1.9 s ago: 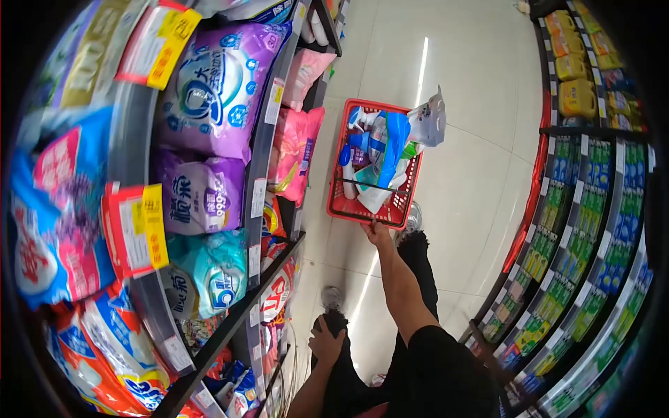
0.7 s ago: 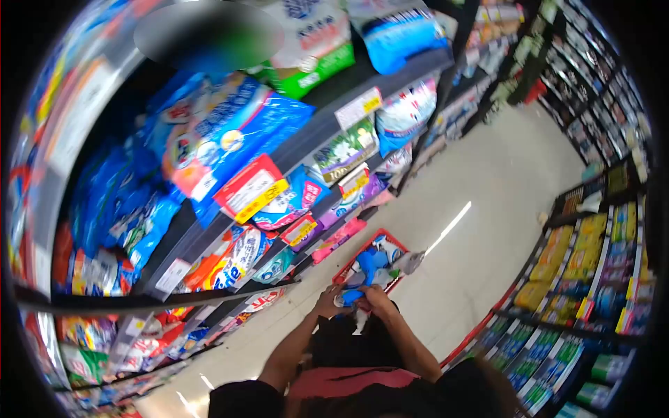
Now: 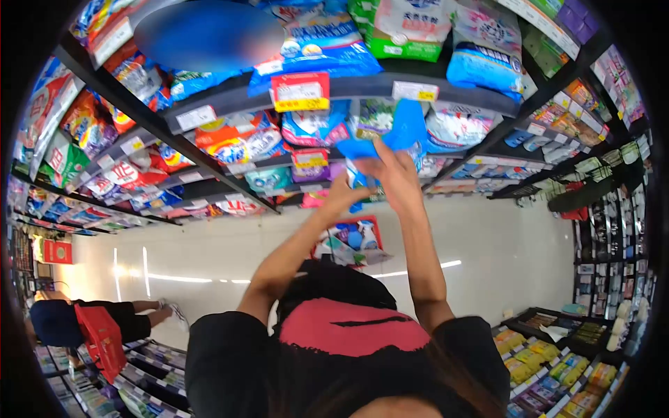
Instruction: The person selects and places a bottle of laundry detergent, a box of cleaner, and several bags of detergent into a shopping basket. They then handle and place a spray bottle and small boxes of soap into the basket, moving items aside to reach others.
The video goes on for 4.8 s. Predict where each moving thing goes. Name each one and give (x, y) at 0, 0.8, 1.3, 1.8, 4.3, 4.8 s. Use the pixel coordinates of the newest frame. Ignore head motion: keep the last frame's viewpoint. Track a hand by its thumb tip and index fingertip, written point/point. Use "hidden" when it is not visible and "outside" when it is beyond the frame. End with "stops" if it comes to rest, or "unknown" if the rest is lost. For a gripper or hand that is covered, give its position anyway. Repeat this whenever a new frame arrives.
blue detergent bag: (385, 152) (329, 161) (199, 63) (179, 58) (175, 68) (175, 68)
left hand: (373, 192)/(368, 171) (298, 199)/(304, 179) (182, 127)/(161, 111) (185, 98)/(154, 93) unknown
right hand: (380, 146)/(370, 147) (370, 150)/(361, 148) (216, 41)/(214, 48) (199, 55)/(222, 40) unknown

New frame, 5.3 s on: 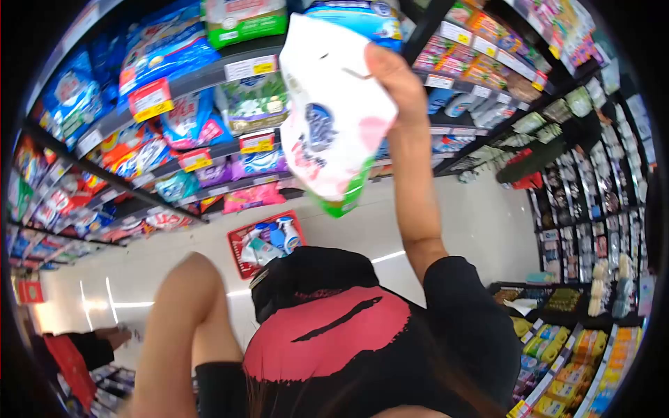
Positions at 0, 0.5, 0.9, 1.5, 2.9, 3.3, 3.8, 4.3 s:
white and green soap powder bag: hidden (294, 108) (254, 88) outside hidden hidden hidden hidden

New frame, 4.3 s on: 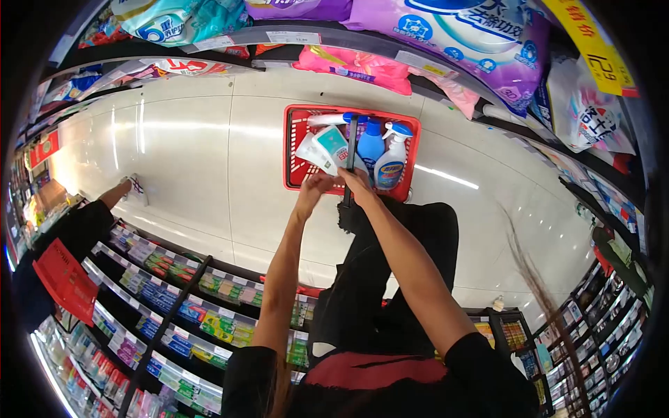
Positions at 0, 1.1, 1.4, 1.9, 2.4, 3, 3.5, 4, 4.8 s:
red shopping basket: (351, 153) (357, 149) (366, 153) (427, 220) outside outside hidden hidden hidden
white spray bottle with blue and yellow label: (391, 161) (395, 161) (400, 163) (459, 223) (529, 417) (559, 409) (591, 382) (604, 313) (622, 305)
white bottle with teal cap: (334, 146) (335, 147) (332, 144) (378, 182) (485, 416) (528, 409) (568, 389) (599, 367) (600, 347)
blue bleach bottle: (370, 145) (374, 144) (377, 146) (435, 192) (511, 286) (562, 394) (593, 367) (616, 347) (618, 333)
white spray bottle with red lettering: (328, 120) (332, 119) (334, 122) (385, 156) hidden hidden hidden hidden (605, 355)
left hand: (328, 182)/(330, 173) (359, 178)/(354, 163) (351, 177)/(351, 163) (383, 225)/(397, 231) outside unknown
right hand: (338, 166)/(339, 170) (361, 162)/(356, 159) (349, 164)/(344, 170) (397, 224)/(395, 223) outside outside outside/(563, 416) (624, 329)/(632, 315) (628, 330)/(635, 313)

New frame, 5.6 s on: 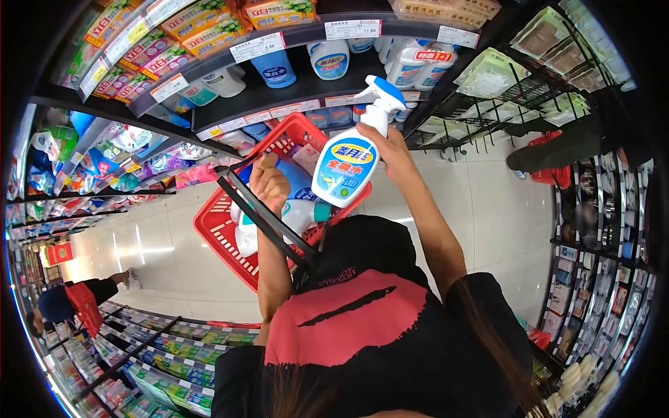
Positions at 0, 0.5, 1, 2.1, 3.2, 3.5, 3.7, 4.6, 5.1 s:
red shopping basket: (280, 201) (268, 210) (253, 216) (250, 207) (252, 196) (249, 196) (247, 201) (233, 211) (214, 222)
white spray bottle with blue and yellow label: (350, 157) (342, 147) (351, 100) (330, 68) stops
white bottle with teal cap: (296, 215) (280, 229) (265, 233) (261, 220) (266, 208) (271, 209) (270, 209) (257, 190) (190, 116)
blue bleach bottle: (297, 182) (289, 195) (271, 200) (263, 190) (272, 179) (265, 176) (262, 177) (241, 195) (230, 204)
white spray bottle with red lettering: (239, 203) (229, 217) (214, 222) (210, 214) (216, 199) (213, 201) (210, 204) (204, 215) (186, 233)
left hand: (262, 157)/(258, 169) (258, 173)/(255, 187) (232, 180)/(230, 195) (226, 176)/(225, 190) (241, 159)/(239, 170) (238, 159)/(235, 172) (236, 162)/(234, 174) (227, 172)/(225, 183) (204, 187)/(204, 197)
right hand: (361, 126)/(359, 127) (356, 117)/(356, 116) (355, 83)/(363, 74) (327, 70)/(343, 49) (329, 95)/(346, 76) (293, 208)/(297, 192) (288, 216)/(295, 199) (269, 188)/(265, 162) (203, 124)/(203, 99)

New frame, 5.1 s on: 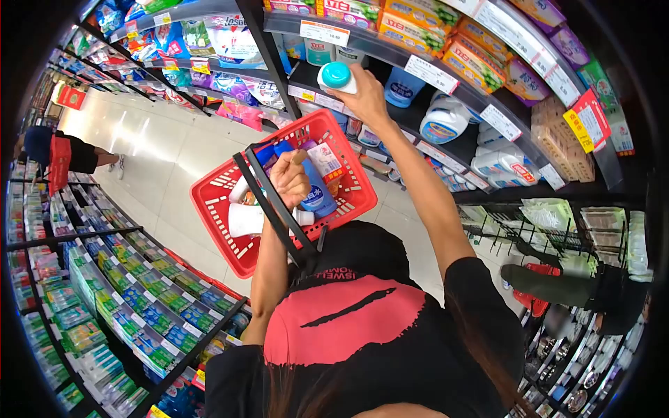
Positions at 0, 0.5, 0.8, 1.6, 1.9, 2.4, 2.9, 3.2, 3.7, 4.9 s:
red shopping basket: (283, 192) (264, 177) (270, 172) (281, 160) (287, 165) (306, 181) (318, 193) (319, 191) (317, 189) (308, 188)
white bottle with teal cap: (337, 80) (314, 62) (322, 62) (320, 58) stops
blue bleach bottle: (311, 187) (291, 176) (297, 171) (306, 159) (316, 166) (323, 180) (388, 156) (414, 128) (408, 97) (402, 95)
white spray bottle with red lettering: (246, 183) (227, 176) (233, 170) (247, 152) (254, 158) (269, 172) (278, 184) (279, 182) (278, 180) (271, 178)
left hand: (293, 151)/(290, 163) (268, 145)/(265, 154) (274, 141)/(271, 150) (287, 130)/(285, 137) (296, 133)/(292, 141) (310, 147)/(308, 157) (317, 154)/(314, 164) stops
right hand: (330, 92)/(347, 70) (303, 57)/(320, 33) (320, 75)/(344, 67) (322, 77)/(333, 74) (320, 168)/(330, 161) (306, 173)/(321, 155) (390, 158)/(406, 135) (409, 137)/(432, 119) (399, 108)/(420, 91) (311, 176)/(314, 172)

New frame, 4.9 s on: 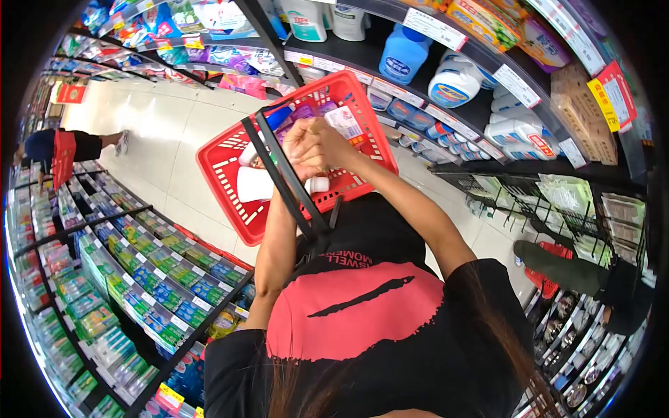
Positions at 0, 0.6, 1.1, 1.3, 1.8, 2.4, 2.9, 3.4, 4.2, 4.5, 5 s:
red shopping basket: (296, 157) (293, 157) (281, 162) (278, 162) (305, 164) (320, 169) (322, 168) (323, 164) (328, 161) (327, 159) (323, 155)
white spray bottle with red lettering: (255, 148) (253, 150) (269, 145) (310, 125) (379, 140) (469, 152) (500, 118) (494, 114) (489, 104) (490, 100) (489, 97)
left hand: (310, 120)/(306, 131) (305, 124)/(304, 134) (298, 125)/(294, 138) (297, 124)/(292, 139) (297, 127)/(291, 140) (302, 128)/(297, 141) (302, 127)/(300, 140) (302, 125)/(302, 136) (309, 122)/(306, 133) stops
right hand: (308, 143)/(312, 138) (302, 164)/(307, 165) (289, 144)/(295, 149) (329, 119)/(331, 124) (410, 122)/(402, 114) (489, 149)/(495, 146) (506, 126)/(516, 122) (500, 121)/(510, 114) (467, 105)/(490, 121) (477, 99)/(495, 113) (479, 94)/(490, 102)

